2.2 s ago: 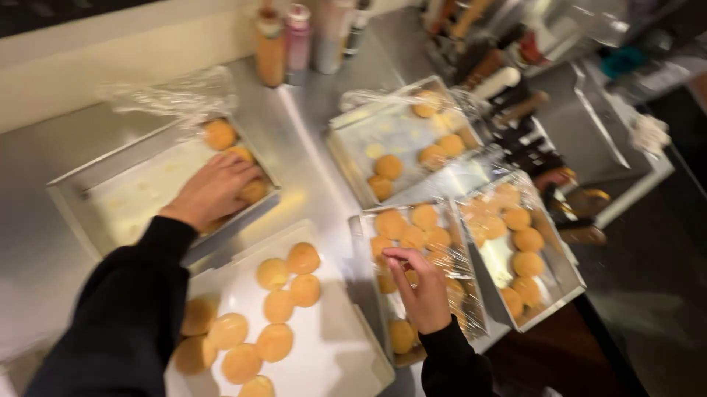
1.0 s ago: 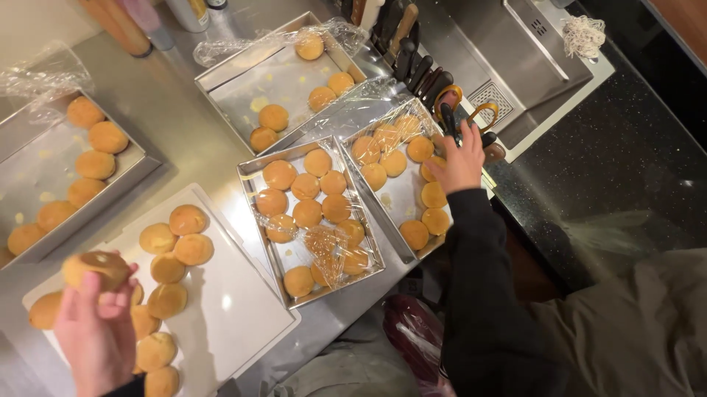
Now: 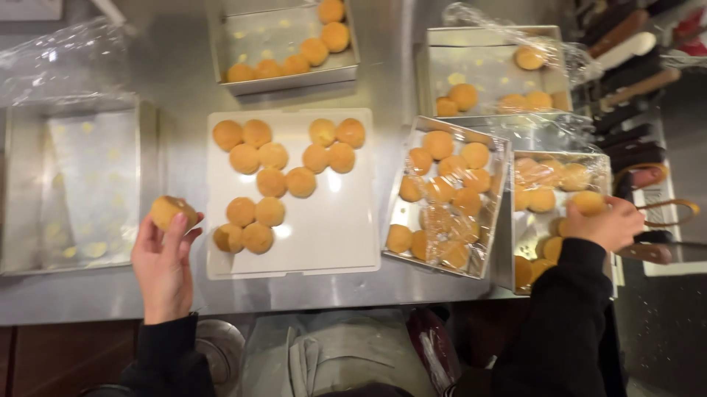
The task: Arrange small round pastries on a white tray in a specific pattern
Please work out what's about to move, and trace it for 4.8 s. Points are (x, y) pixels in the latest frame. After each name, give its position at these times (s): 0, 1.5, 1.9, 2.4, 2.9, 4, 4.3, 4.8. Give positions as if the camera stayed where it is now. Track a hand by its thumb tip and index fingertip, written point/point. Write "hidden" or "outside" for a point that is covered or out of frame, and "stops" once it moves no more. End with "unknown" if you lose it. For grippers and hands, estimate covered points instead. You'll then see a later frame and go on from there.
small round golden pastry: (172, 213) (169, 198) (322, 210) (336, 216) (348, 204) stops
small round golden pastry: (587, 204) (320, 207) stops
left hand: (181, 217)/(175, 205) (181, 208)/(172, 186) (329, 233)/(320, 187) (333, 236)/(326, 198) (312, 223)/(302, 191) (321, 237)/(313, 212) (359, 236)/(354, 212) (418, 248)/(411, 220)
right hand: (572, 203)/(612, 202) (311, 218)/(332, 193) (359, 227)/(359, 198) (334, 234)/(345, 201) (339, 224)/(352, 186) (578, 291)/(601, 287) (586, 269)/(599, 267) (565, 223)/(591, 222)

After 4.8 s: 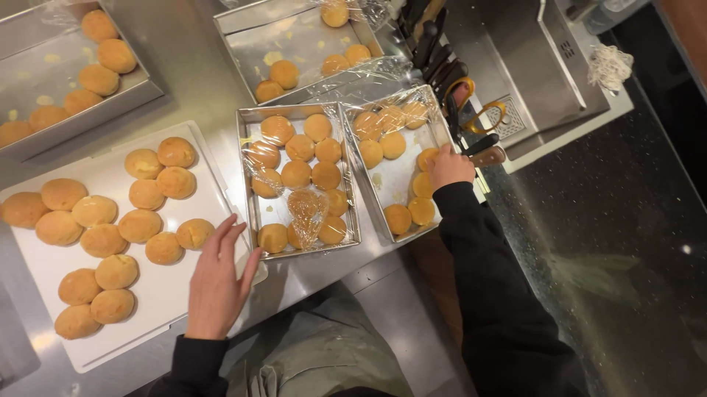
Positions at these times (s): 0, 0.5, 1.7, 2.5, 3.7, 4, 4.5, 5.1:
small round golden pastry: (196, 234) (196, 234) (196, 234) (196, 234) (43, 304) (62, 303) (113, 264) (120, 270)
small round golden pastry: (328, 151) (328, 151) (328, 151) (334, 154) (161, 245) (178, 239) (204, 230) (193, 231)
clear plastic wrap sheet: (302, 185) (302, 185) (324, 84) (319, 88) stops
left hand: (260, 252)/(242, 227) (207, 263)/(191, 246) (280, 283)/(279, 261) (195, 284)/(194, 267) (64, 309)/(25, 290) (50, 314)/(58, 295) (90, 264)/(121, 254) (106, 272)/(119, 260)
right hand: (428, 159)/(448, 150) (417, 158)/(429, 142) (358, 53)/(370, 30) (331, 155)/(340, 139) (162, 261)/(144, 220) (177, 257)/(150, 210) (211, 253)/(201, 210) (201, 247)/(188, 216)

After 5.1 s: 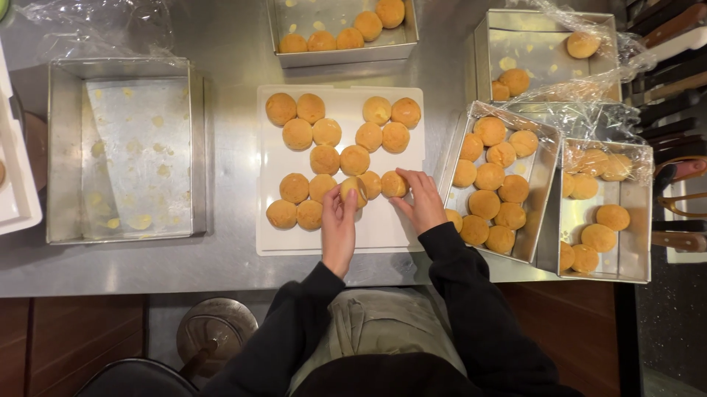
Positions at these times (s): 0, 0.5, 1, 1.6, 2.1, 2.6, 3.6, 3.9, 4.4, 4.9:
small round golden pastry: (352, 192) (377, 216) (380, 211) (377, 213) (380, 212) (379, 212) (395, 203) (388, 131) (336, 113) (353, 109)
small round pale golden pastry: (326, 132) (326, 132) (326, 132) (326, 132) (326, 132) (326, 132) (338, 139) (332, 136) (320, 129) (323, 131)
left hand: (353, 189)/(344, 182) (382, 231)/(373, 206) (378, 230)/(365, 208) (386, 225)/(367, 206) (389, 231)/(363, 202) (364, 212)/(351, 191) (343, 148)/(338, 119) (340, 139)/(338, 123) (293, 82)/(285, 75) (331, 148)/(329, 108)
right hand: (391, 200)/(397, 170) (394, 219)/(393, 209) (397, 218)/(395, 208) (399, 190)/(397, 177) (397, 198)/(407, 180) (368, 228)/(390, 204) (385, 215)/(416, 187) (376, 146)/(404, 117) (328, 132)/(339, 103) (347, 127)/(360, 99)

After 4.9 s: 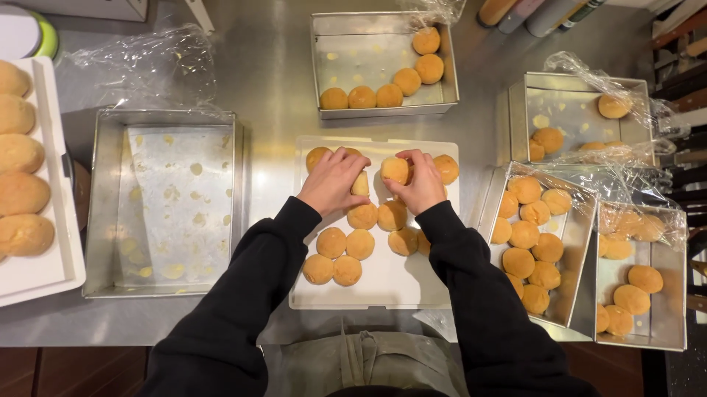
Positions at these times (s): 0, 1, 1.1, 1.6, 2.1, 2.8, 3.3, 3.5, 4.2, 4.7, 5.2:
small round golden pastry: (395, 171) (365, 191) stops
small round pale golden pastry: (359, 184) (264, 217) (273, 219) (402, 270) (416, 269) (415, 270) (431, 272) (429, 272) (393, 249) (360, 246) (360, 246)
small round golden pastry: (359, 244) (359, 244) (359, 244) (359, 244) (359, 244) (359, 244) (359, 244) (359, 244) (351, 240) (309, 235) (415, 277)
left hand: (369, 204)/(369, 165) (246, 218)/(254, 205) (254, 218)/(264, 206) (421, 289)/(409, 254) (417, 291)/(394, 266) (412, 290)/(401, 268) (331, 287)/(329, 274) (320, 269)/(315, 253) (364, 251)/(334, 224) (321, 241)/(300, 225) (417, 295)/(417, 265)
right hand: (385, 184)/(399, 157) (373, 185)/(378, 174) (368, 185)/(371, 176) (468, 239)/(460, 229) (436, 280)/(432, 269) (406, 286)/(427, 258) (420, 284)/(443, 261) (420, 282)/(441, 261) (380, 263)/(405, 235) (364, 258)/(372, 237) (442, 280)/(437, 270)

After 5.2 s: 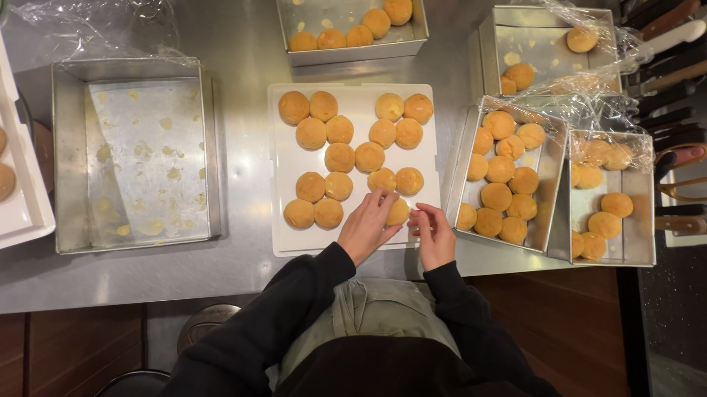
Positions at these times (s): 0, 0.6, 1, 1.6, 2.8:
small round golden pastry: (395, 211) (397, 210) (399, 206) (402, 212) (371, 161)
small round golden pastry: (369, 157) (369, 157) (369, 157) (372, 155) (310, 146)
left hand: (399, 228)/(397, 198) (389, 223)/(375, 215) (393, 219)/(383, 206) (384, 151)/(379, 142) (317, 143)/(298, 130)
right hand: (423, 213)/(418, 205) (425, 209)/(420, 203) (419, 211)/(419, 202) (390, 221)/(417, 199) (406, 157)/(431, 131)

